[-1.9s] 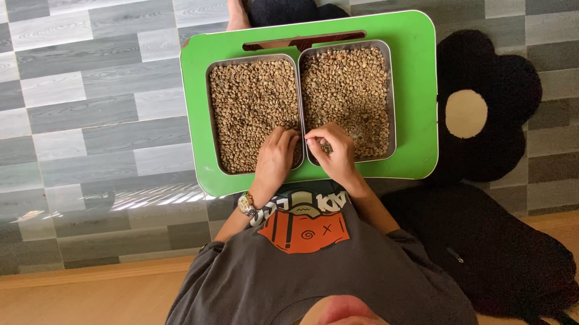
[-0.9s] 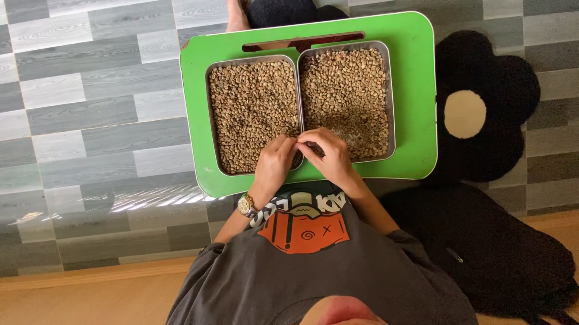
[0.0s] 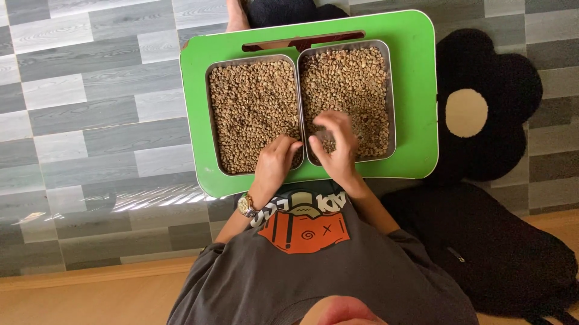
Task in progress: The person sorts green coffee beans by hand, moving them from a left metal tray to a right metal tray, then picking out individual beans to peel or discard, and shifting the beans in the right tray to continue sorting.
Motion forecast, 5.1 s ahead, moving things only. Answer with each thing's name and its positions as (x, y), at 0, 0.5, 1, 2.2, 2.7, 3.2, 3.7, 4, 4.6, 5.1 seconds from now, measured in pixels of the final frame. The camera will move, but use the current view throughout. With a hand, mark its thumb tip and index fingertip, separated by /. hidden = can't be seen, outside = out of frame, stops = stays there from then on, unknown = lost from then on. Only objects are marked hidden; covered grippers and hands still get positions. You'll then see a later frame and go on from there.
right hand: (310, 135)/(313, 120) (303, 147)/(301, 144) (303, 147)/(300, 143) (298, 151)/(293, 149) (300, 148)/(297, 148) (301, 147)/(298, 146) (304, 144)/(301, 143) (304, 144)/(305, 140) (309, 138)/(311, 139) (329, 125)/(337, 119)

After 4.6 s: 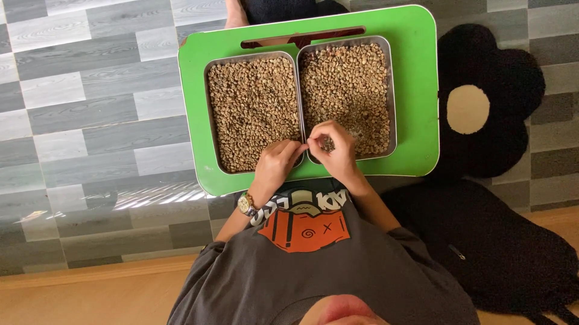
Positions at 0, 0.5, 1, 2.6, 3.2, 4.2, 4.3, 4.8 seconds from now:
left hand: (304, 146)/(299, 151) (306, 147)/(299, 152) (293, 147)/(296, 123) (309, 47)/(324, 43) (300, 44)/(308, 38) (237, 74)/(233, 73) stops
right hand: (309, 136)/(312, 137) (329, 123)/(337, 116) (293, 146)/(297, 140) (334, 131)/(338, 129) (332, 131)/(335, 130) (312, 90)/(319, 61) stops

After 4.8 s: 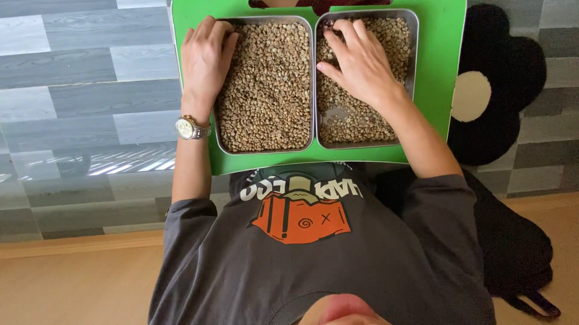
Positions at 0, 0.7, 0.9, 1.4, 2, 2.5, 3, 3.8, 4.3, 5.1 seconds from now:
left hand: (233, 31)/(228, 30) (229, 26)/(224, 19) (230, 26)/(223, 18) (229, 29)/(224, 19) stops
right hand: (319, 63)/(329, 29) (327, 58)/(331, 34) (321, 61)/(324, 34) (315, 61)/(324, 28) (318, 65)/(323, 41) (317, 65)/(326, 35) (316, 62)/(323, 36) (324, 64)/(325, 42) (317, 63)/(322, 39) (318, 60)/(322, 39)

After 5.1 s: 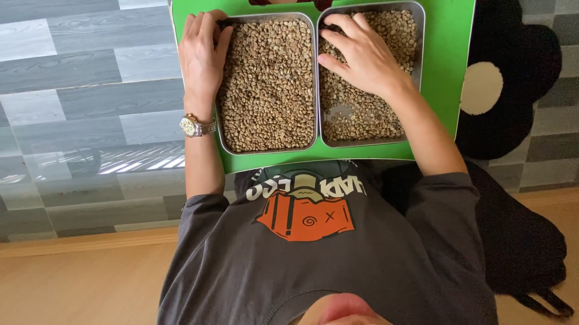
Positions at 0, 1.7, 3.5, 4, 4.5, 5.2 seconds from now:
left hand: (230, 27)/(225, 17) (223, 41)/(217, 27) (262, 101)/(258, 70) (280, 111)/(278, 93) (279, 106)/(279, 96) (288, 98)/(279, 104)
right hand: (318, 54)/(322, 32) (481, 283)/(473, 293) unknown

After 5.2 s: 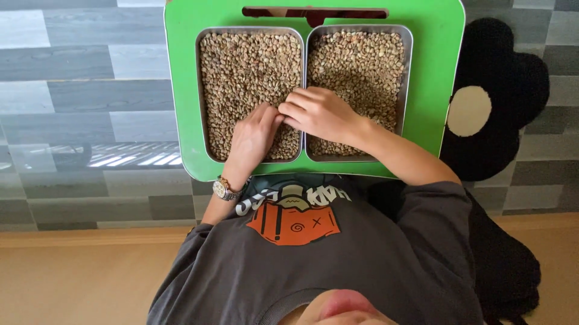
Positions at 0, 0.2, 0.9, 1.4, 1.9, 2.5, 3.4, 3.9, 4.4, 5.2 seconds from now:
green coffee bean: (279, 114) (280, 114) (281, 119) (283, 121) (283, 123) (283, 126) hidden hidden hidden hidden
left hand: (283, 115)/(274, 120) (285, 117)/(274, 125) (286, 124)/(276, 134) (287, 125)/(276, 135) (283, 136)/(280, 132) (277, 149)/(281, 136) (281, 117)/(288, 109) (286, 118)/(297, 111) (294, 115)/(293, 115) (304, 138)/(300, 137)
right hand: (286, 117)/(285, 112) (285, 117)/(286, 112) (286, 117)/(285, 116) (291, 119)/(287, 122) (280, 124)/(279, 115) (284, 126)/(282, 123) (323, 121)/(322, 114) (307, 133)/(306, 130) (307, 133)/(305, 130) (305, 135)/(306, 135)

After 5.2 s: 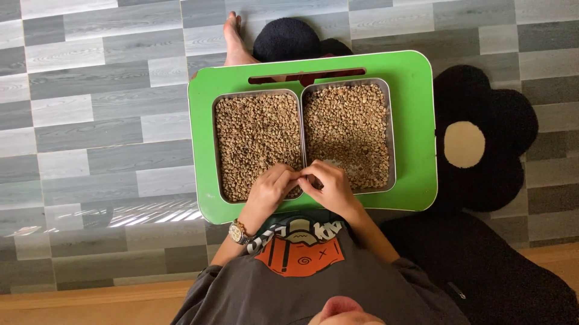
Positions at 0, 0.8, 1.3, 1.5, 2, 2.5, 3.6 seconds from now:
green coffee bean: (300, 175) (332, 164) hidden hidden hidden hidden hidden
left hand: (299, 177)/(296, 177) (303, 174)/(302, 172) (300, 170)/(298, 157) (300, 170)/(298, 161) (289, 173)/(285, 164) (291, 172)/(286, 172) (304, 181)/(296, 183)
right hand: (300, 175)/(301, 175) (329, 160)/(331, 164) (311, 170)/(312, 165) (308, 172)/(308, 165) (303, 175)/(307, 167) (303, 176)/(305, 172) (319, 167)/(320, 168)

